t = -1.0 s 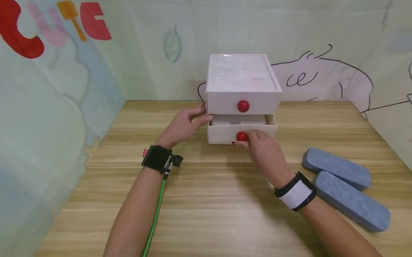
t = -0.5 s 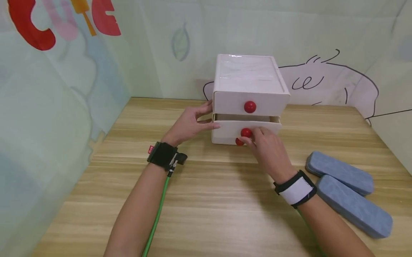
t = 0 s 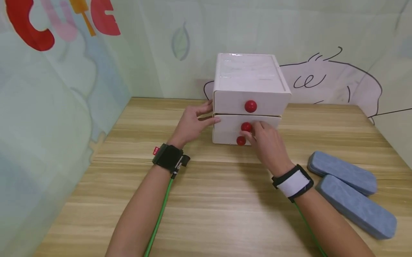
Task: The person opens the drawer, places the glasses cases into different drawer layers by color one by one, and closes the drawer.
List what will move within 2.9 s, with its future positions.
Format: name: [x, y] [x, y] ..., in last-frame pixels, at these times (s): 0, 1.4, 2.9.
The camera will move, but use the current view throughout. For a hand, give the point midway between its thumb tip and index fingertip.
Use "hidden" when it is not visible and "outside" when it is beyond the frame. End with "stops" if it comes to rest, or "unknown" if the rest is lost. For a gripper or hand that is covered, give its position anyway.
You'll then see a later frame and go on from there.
right hand: [238, 133] [235, 146] unknown

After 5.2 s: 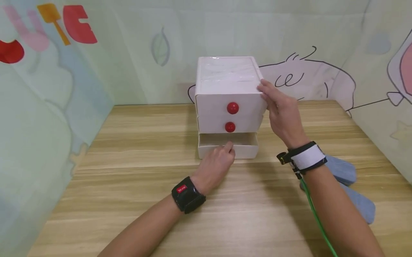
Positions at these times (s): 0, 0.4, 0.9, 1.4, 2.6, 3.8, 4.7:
white drawer with red knob: [228, 148] [229, 149] [228, 151] [229, 151] [230, 158] [231, 164] hidden
left hand: [220, 154] [221, 157] [222, 159] [222, 160] [222, 170] [225, 183] unknown

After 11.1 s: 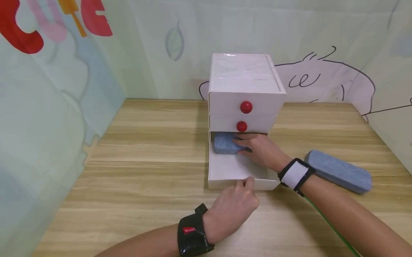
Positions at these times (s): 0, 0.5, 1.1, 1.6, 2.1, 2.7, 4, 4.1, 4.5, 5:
blue glasses case: [339, 171] [339, 171] [339, 171] [333, 172] [332, 170] [324, 162] [297, 157] [294, 157] [282, 156] [263, 157]
right hand: [228, 147] [239, 149] [289, 155] [310, 168] [312, 165] [306, 158] [280, 156] [277, 156] [265, 157] [248, 158]

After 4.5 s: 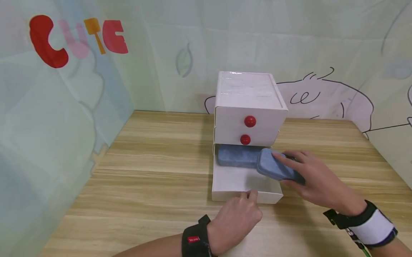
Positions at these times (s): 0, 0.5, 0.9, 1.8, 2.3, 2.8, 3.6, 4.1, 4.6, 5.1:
white drawer with red knob: [245, 179] [245, 181] [245, 184] [244, 188] [245, 189] [244, 190] [245, 189] [245, 183] stops
blue glasses case: [284, 167] [266, 168] [254, 169] [244, 175] stops
left hand: [242, 206] [242, 208] [241, 209] [241, 208] [242, 208] [241, 208] [240, 202] [239, 201] [224, 156] [207, 117]
right hand: [268, 167] [251, 168] [239, 172] [227, 178] [228, 180] [230, 179] [230, 178] [241, 171] [251, 182] [246, 198]

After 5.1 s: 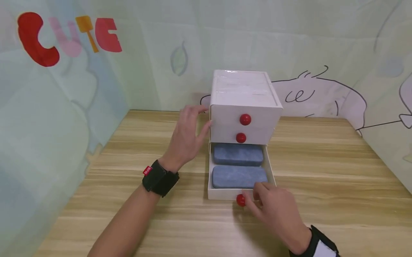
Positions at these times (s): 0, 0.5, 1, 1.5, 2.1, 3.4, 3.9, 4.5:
white drawer with red knob: [241, 181] [241, 181] [241, 181] [241, 180] [242, 174] [240, 163] [239, 159] [238, 153]
left hand: [202, 116] [207, 99] [209, 104] stops
right hand: [242, 197] [235, 204] [236, 204] [236, 202] [235, 192] [233, 174] [229, 165] [230, 160]

